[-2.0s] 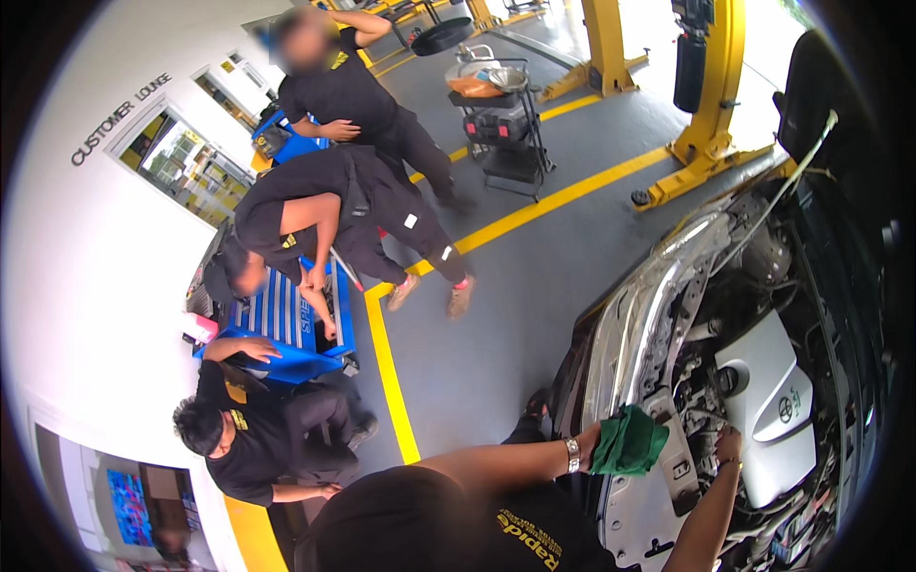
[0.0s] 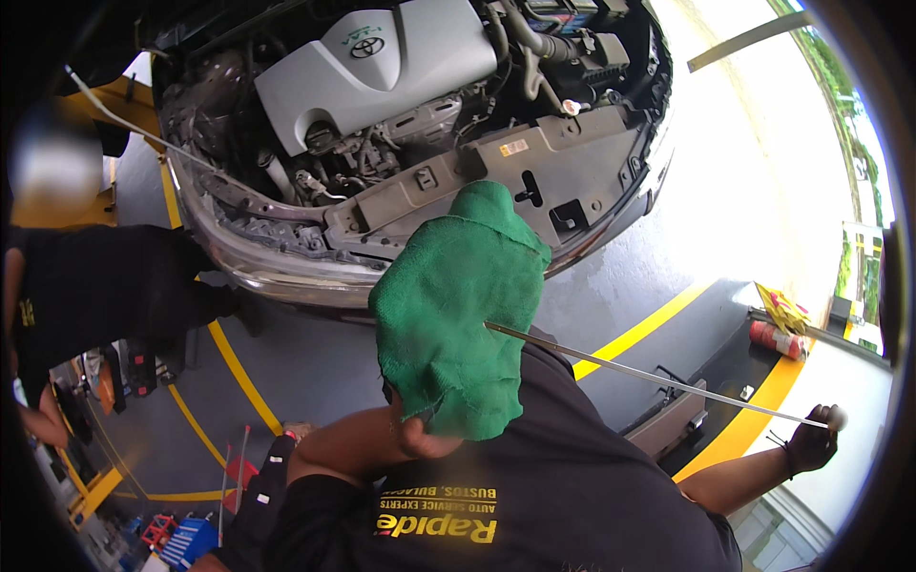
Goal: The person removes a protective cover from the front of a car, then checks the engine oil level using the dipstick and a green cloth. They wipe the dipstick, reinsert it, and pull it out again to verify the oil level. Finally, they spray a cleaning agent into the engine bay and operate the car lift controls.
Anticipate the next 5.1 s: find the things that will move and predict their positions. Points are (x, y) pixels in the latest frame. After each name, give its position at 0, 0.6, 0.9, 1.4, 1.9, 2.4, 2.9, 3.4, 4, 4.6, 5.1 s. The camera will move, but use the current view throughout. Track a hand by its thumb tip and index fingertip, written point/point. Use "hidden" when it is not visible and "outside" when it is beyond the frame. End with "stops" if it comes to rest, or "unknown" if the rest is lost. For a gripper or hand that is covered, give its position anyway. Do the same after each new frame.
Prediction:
green and black cloth: (458, 312) (496, 304) (496, 271) (401, 187) (340, 192) (334, 203) (378, 200) (384, 204) (341, 191) (441, 246) (441, 246)
oil dipstick with yellow handle: (666, 380) (653, 429) (650, 379) (590, 286) (481, 287) (447, 243) (473, 270) (487, 248) (512, 247) (527, 175) (514, 143)
left hand: (382, 401)/(439, 329) (426, 376)/(503, 311) (420, 309)/(497, 259) (360, 185)/(387, 146) (317, 188)/(340, 181) (296, 204)/(319, 174) (336, 190)/(364, 163) (345, 194)/(373, 170) (330, 185)/(340, 174) (427, 135)/(416, 123) (420, 132)/(413, 125)
right hand: (834, 427)/(835, 422) (813, 469)/(808, 464) (794, 438)/(795, 422) (742, 364)/(734, 366) (592, 364)/(588, 362) (576, 341)/(569, 343) (568, 354)/(557, 355) (579, 346)/(569, 341) (620, 325)/(612, 319) (593, 208)/(581, 194) (576, 150)/(564, 140)

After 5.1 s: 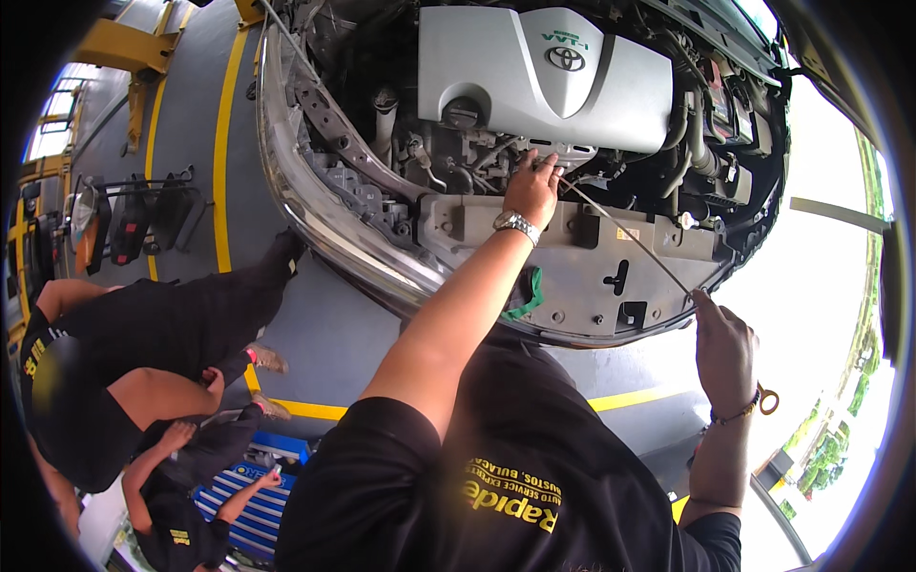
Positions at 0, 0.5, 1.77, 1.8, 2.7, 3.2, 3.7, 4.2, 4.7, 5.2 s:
green and black cloth: (524, 292) (524, 292) (527, 289) (528, 289) (405, 267) (383, 260) (253, 362) (213, 384) (179, 396) (178, 405)
oil dipstick with yellow handle: (651, 255) (669, 252) (531, 140) (532, 142) hidden hidden hidden (563, 399) (473, 366) (453, 367)
left hand: (560, 170)/(554, 157) (560, 166)/(558, 153) (519, 304)/(522, 296) (521, 303)/(525, 295) (396, 242)/(432, 229) (355, 230)/(404, 215) (254, 392)/(265, 328) (252, 432)/(207, 393) (219, 440)/(176, 444) (214, 442)/(178, 457)
right hand: (704, 313)/(699, 295) (728, 318)/(720, 295) (536, 151)/(540, 152) (536, 151)/(541, 153) (824, 194)/(822, 191) unknown

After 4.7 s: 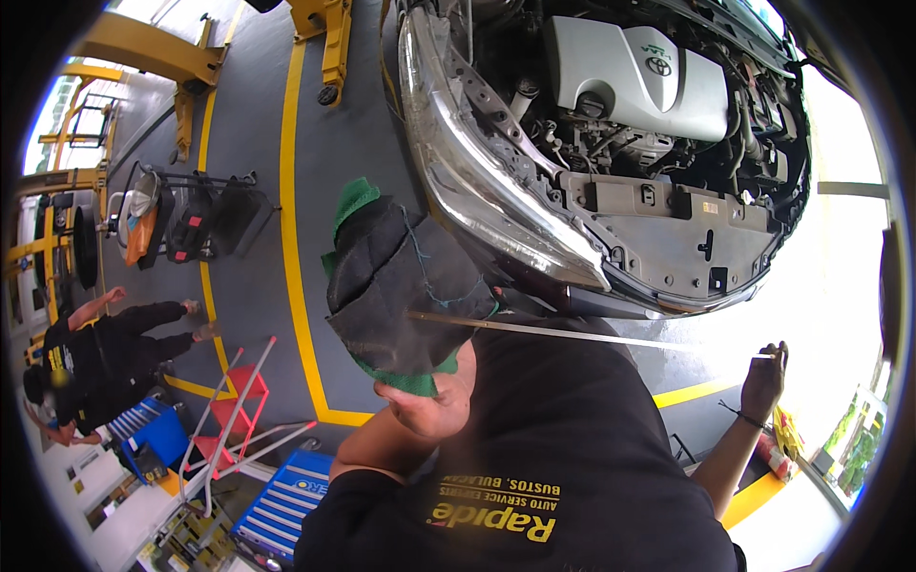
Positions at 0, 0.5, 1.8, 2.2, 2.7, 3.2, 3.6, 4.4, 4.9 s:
green and black cloth: (404, 286) (375, 315) (574, 186) (618, 151) (643, 221) (666, 243) (666, 243) (637, 244) (666, 237)
oil dipstick with yellow handle: (594, 337) (577, 338) (617, 301) (644, 284) (720, 279) (736, 250) (753, 250) (627, 139) (646, 139)
left hand: (420, 370)/(372, 366) (402, 380)/(355, 396) (532, 191)/(537, 171) (562, 126)/(571, 119) (616, 211)/(605, 192) (648, 152)/(639, 138) (634, 146)/(628, 138) (631, 265)/(630, 249) (649, 264)/(638, 259)
right hand: (778, 357)/(779, 342) (745, 335)/(741, 318) (705, 412)/(693, 415) (688, 397)/(683, 401) (761, 394)/(757, 394) (770, 345)/(765, 343) (811, 357)/(798, 324) (626, 145)/(632, 145) (658, 247)/(640, 245)

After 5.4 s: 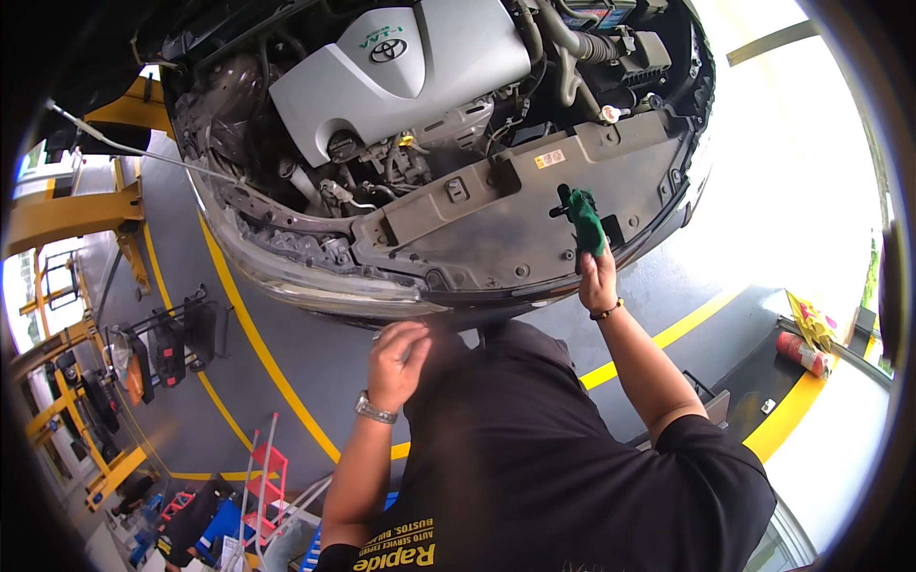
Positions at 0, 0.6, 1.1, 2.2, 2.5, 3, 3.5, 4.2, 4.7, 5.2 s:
green and black cloth: (585, 226) (444, 256) (323, 365) (266, 500) (220, 457) (161, 408) (112, 342) (68, 320) (67, 308) (71, 350)
left hand: (433, 343)/(427, 334) (416, 361)/(411, 348) (306, 346)/(325, 323) (267, 486)/(275, 473) (227, 444)/(230, 434) (173, 404)/(173, 393) (126, 344)/(127, 334) (77, 317)/(80, 312) (76, 308)/(78, 303) (82, 357)/(80, 353)
right hand: (576, 254)/(571, 227) (440, 281)/(434, 269) (352, 352)/(351, 350) (261, 448)/(262, 446) (172, 401)/(172, 401) (149, 374)/(150, 371) (109, 286)/(110, 285) (108, 232)/(113, 227) (148, 184)/(154, 180) (69, 292)/(71, 290)

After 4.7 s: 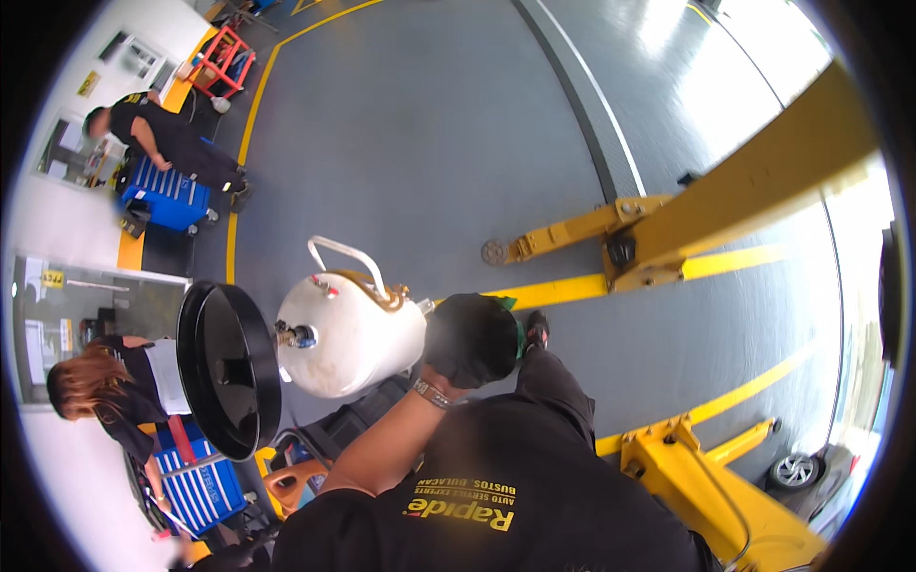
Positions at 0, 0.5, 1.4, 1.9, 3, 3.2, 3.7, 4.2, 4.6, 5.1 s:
green and black cloth: (474, 339) (352, 177) (343, 76) (351, 41) outside outside outside outside outside outside
left hand: (470, 317)/(492, 295) (328, 176)/(345, 159) (332, 73)/(346, 73) (344, 39)/(347, 43) outside outside outside outside outside outside
right hand: (605, 471)/(606, 471) (571, 42)/(573, 43) outside/(492, 2) (476, 21)/(478, 26) outside outside outside outside outside outside

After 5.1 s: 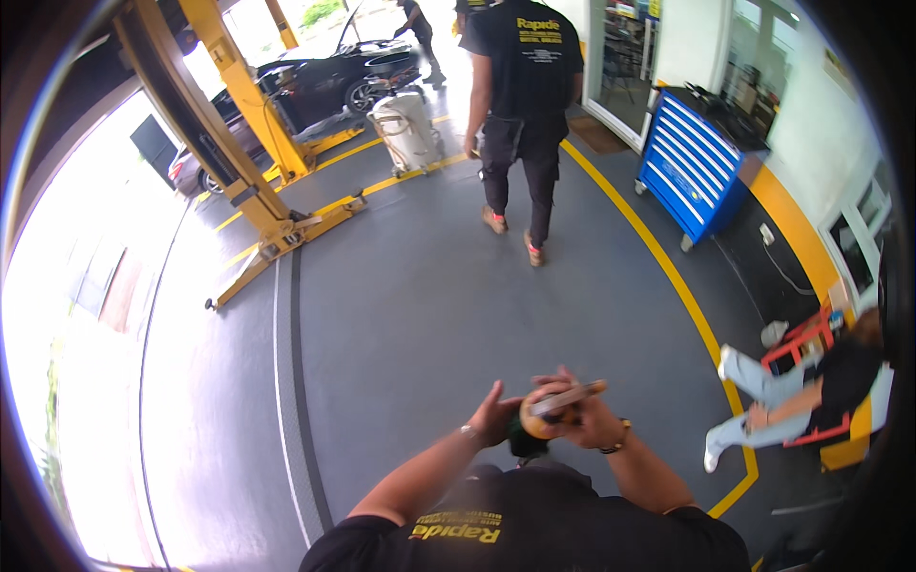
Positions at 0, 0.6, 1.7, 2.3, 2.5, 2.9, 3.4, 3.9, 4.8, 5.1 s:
green and black cloth: (525, 440) hidden (431, 127) (452, 86) (439, 74) (433, 72) (410, 89) (371, 70) (389, 51) (392, 47)
orange spray bottle: (547, 412) (436, 135) (469, 47) (460, 33) (450, 29) (436, 22) (411, 25) (394, 30) stops
left hand: (495, 379)/(538, 400) (424, 196)/(445, 196) (435, 122)/(433, 123) (454, 82)/(454, 85) (439, 74)/(439, 72) (433, 70)/(434, 72) (407, 89)/(407, 91) (365, 69)/(369, 71) (384, 51)/(389, 51) (388, 48)/(391, 48)
right hand: (546, 433)/(543, 407) (454, 165)/(458, 154) (479, 74)/(482, 71) (465, 55)/(463, 52) (456, 50)/(453, 47) (443, 41)/(437, 40) (417, 44)/(412, 41) (402, 41)/(400, 40) stops

